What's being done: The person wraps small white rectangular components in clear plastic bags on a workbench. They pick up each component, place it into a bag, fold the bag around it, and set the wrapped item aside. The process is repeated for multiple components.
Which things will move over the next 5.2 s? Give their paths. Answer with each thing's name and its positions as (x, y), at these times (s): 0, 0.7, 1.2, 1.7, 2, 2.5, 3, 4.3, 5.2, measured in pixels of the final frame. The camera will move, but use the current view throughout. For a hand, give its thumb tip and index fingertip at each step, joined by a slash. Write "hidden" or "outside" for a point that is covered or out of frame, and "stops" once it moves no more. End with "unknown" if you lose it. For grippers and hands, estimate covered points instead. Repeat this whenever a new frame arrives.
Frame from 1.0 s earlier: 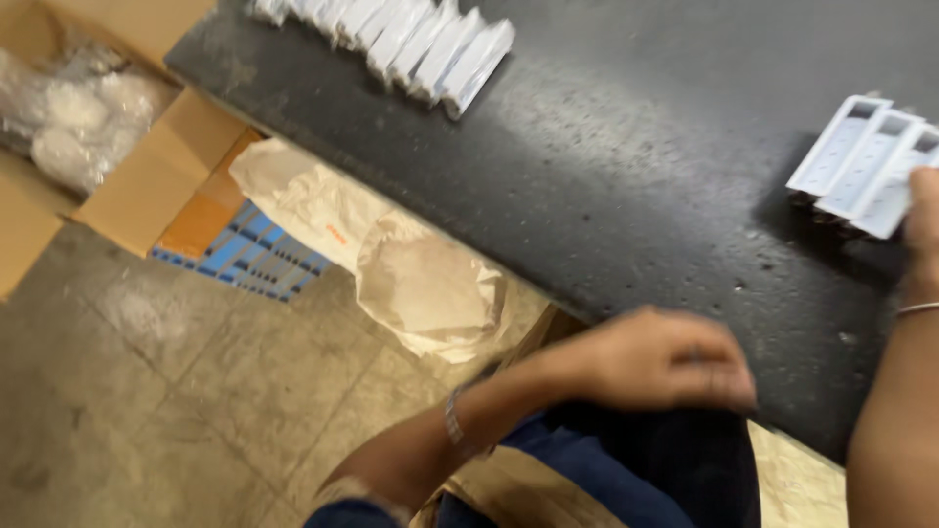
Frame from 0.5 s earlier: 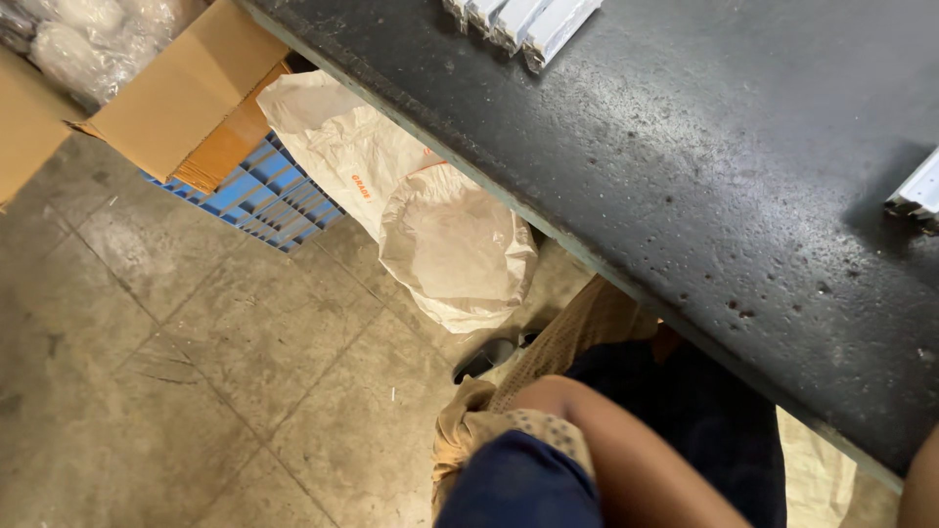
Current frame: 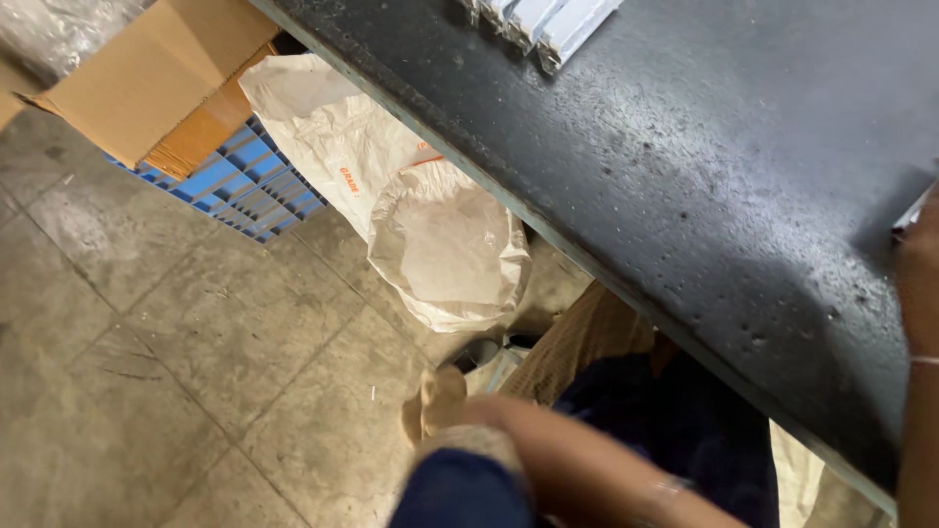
clear plastic bag: hidden hidden hidden hidden (678, 39) (815, 72) (878, 33) (723, 129) (728, 149)
left hand: outside (464, 246)/(454, 233) (461, 247)/(458, 226) unknown
right hand: (859, 210)/(901, 181) (650, 230)/(657, 174) (632, 235)/(640, 185) (608, 218)/(619, 174) (686, 194)/(702, 155) (802, 166)/(821, 141) (819, 145)/(836, 109) (712, 188)/(754, 135) (767, 248)/(752, 211)

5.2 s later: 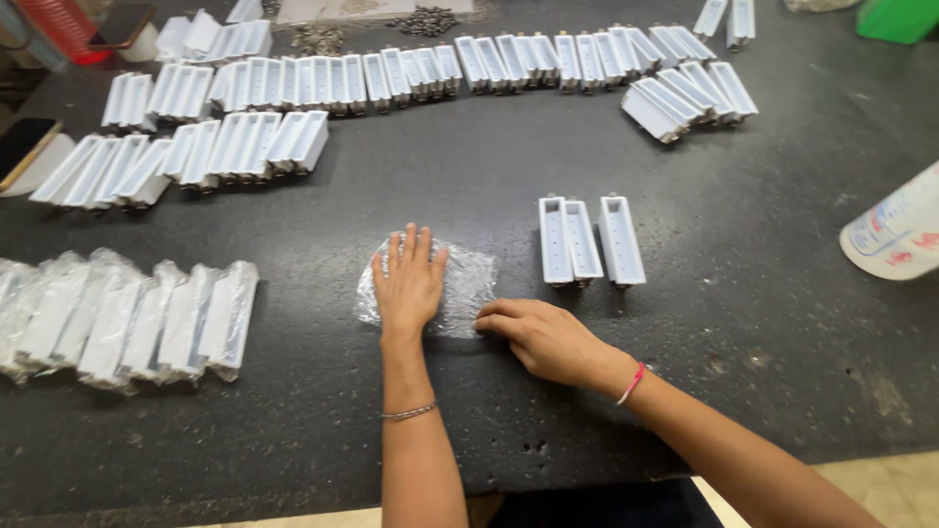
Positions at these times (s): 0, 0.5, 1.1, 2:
clear plastic bag: (433, 287) (423, 284) (398, 272) (459, 261)
white rectangular component: (555, 241) (555, 241) (522, 244) (486, 256)
left hand: (445, 250)/(424, 227) (483, 259)/(444, 217) (450, 245)/(441, 229) (531, 259)/(532, 238)
right hand: (512, 341)/(479, 326) (545, 291)/(555, 271) (550, 249)/(556, 250) (516, 283)/(507, 290)

